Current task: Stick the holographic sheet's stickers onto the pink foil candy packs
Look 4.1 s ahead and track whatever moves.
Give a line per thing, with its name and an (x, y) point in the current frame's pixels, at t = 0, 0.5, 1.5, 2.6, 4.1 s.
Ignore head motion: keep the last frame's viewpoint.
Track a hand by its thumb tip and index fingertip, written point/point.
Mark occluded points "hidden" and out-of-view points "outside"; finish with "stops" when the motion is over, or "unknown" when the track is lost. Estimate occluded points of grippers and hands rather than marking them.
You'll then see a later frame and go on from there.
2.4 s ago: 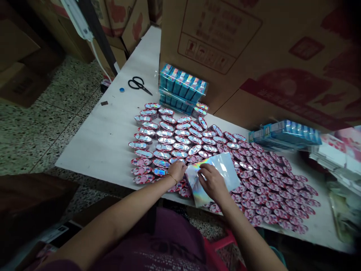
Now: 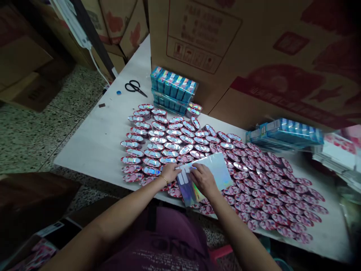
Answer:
holographic sticker sheet: (204, 178) (198, 178) (200, 179) (200, 179) (210, 183)
holographic sticker strip: hidden hidden (172, 166) (130, 169) (131, 169)
left hand: (181, 170)/(179, 173) (176, 169)/(174, 172) (160, 162)/(167, 165) (123, 168)/(123, 170) (186, 172)/(186, 170)
right hand: (192, 175)/(190, 173) (186, 176)/(181, 167) (179, 164)/(178, 166) (137, 167)/(138, 168) (211, 180)/(208, 181)

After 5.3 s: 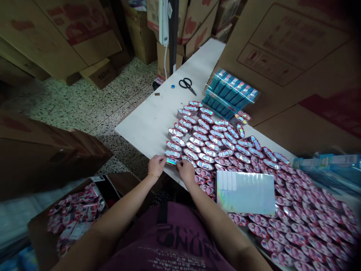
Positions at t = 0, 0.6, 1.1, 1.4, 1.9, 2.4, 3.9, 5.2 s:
holographic sticker sheet: (245, 193) (245, 193) (249, 193) (253, 194) (254, 193) (253, 196) (269, 204) (269, 204)
holographic sticker strip: hidden hidden hidden hidden hidden (262, 181) (242, 162) (257, 160)
left hand: (167, 158)/(166, 159) (166, 159)/(165, 158) (213, 174)/(212, 165) (233, 174)/(230, 173) (233, 173)/(231, 174) (233, 174)/(231, 172) (236, 158)/(238, 155) (237, 166)/(240, 173)
right hand: (178, 163)/(178, 166) (180, 167)/(177, 163) (247, 180)/(242, 175) (242, 175)/(236, 168) (246, 178)/(241, 170) (269, 187)/(266, 189) (251, 169)/(246, 165) (272, 179)/(267, 181)

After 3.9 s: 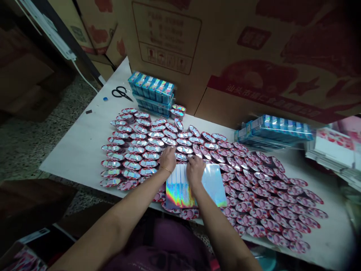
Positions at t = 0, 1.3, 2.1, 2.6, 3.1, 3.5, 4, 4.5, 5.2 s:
holographic sticker sheet: (196, 186) (196, 186) (196, 186) (196, 186) (196, 186) (196, 186) (198, 194) (196, 195) (188, 186)
holographic sticker strip: hidden (182, 170) (166, 161) (166, 160) (166, 160) (166, 160) (166, 160) (166, 160) hidden
left hand: (174, 155)/(177, 150) (168, 165)/(176, 169) (164, 161)/(163, 161) (161, 157)/(164, 160) (160, 159)/(160, 161) (158, 159)/(158, 159) (183, 173)/(182, 174) (181, 171)/(181, 172) (195, 155)/(195, 161)
right hand: (189, 160)/(186, 158) (190, 169)/(189, 172) (171, 160)/(171, 161) (171, 159)/(171, 161) (173, 158)/(172, 160) (173, 158)/(174, 157) (201, 174)/(198, 170) (205, 184)/(202, 183) (211, 163)/(209, 166)

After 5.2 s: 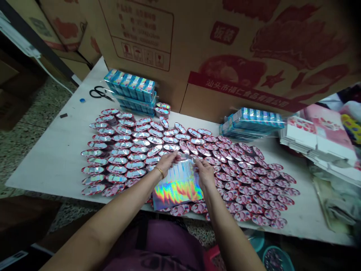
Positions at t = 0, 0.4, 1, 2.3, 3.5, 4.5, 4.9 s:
holographic sticker strip: (187, 157) (187, 148) (185, 145) (185, 146) hidden hidden hidden
left hand: (180, 152)/(181, 159) (185, 145)/(182, 147) (181, 140)/(181, 135) (189, 166)/(186, 164) (191, 143)/(189, 145) (192, 166)/(189, 165) (191, 166)/(189, 167)
right hand: (196, 159)/(195, 161) (194, 153)/(192, 154) (191, 151)/(188, 152) (199, 169)/(196, 164) (200, 151)/(197, 151) (201, 172)/(199, 167) (201, 177)/(197, 174)

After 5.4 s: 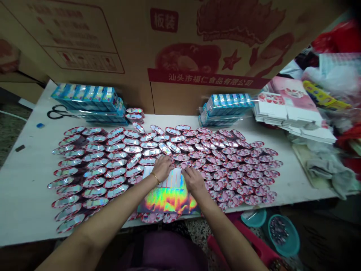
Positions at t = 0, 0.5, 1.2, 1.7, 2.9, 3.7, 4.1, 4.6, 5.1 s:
holographic sticker strip: hidden hidden hidden hidden hidden hidden hidden (188, 164) (184, 155)
left hand: (173, 167)/(171, 168) (173, 168)/(171, 169) (173, 169)/(172, 169) (169, 161)/(175, 163) (173, 154)/(172, 158) (183, 179)/(180, 178) (181, 175)/(180, 176) (180, 160)/(184, 166) (185, 153)/(181, 152)
right hand: (183, 174)/(180, 170) (183, 174)/(180, 169) (184, 176)/(181, 177) (192, 161)/(192, 163) (187, 156)/(186, 157) (192, 179)/(189, 174) (190, 184)/(186, 181) (198, 163)/(197, 166) (194, 152)/(193, 154)

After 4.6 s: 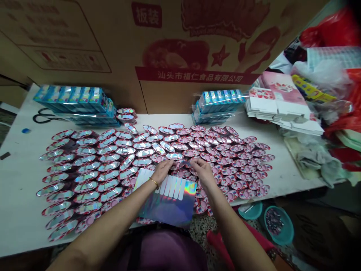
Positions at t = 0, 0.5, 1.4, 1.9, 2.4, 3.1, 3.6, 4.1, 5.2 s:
holographic sticker strip: (182, 163) (177, 154) (176, 155) (176, 155) (176, 155) (176, 155) hidden hidden hidden
holographic sticker strip: hidden hidden hidden hidden hidden (198, 161) (189, 143) (186, 137) (182, 145)
left hand: (173, 160)/(178, 166) (178, 152)/(175, 151) (173, 148)/(174, 146) (182, 177)/(179, 178) (183, 177)/(180, 179) (190, 158)/(190, 163) (183, 145)/(181, 145) (181, 140)/(181, 136) (187, 178)/(183, 181)
right hand: (191, 161)/(191, 164) (187, 150)/(187, 153) (195, 153)/(191, 151) (192, 185)/(187, 177) (193, 185)/(187, 179) (206, 159)/(203, 161) (197, 141)/(195, 142) (192, 135)/(191, 137) (194, 183)/(190, 179)

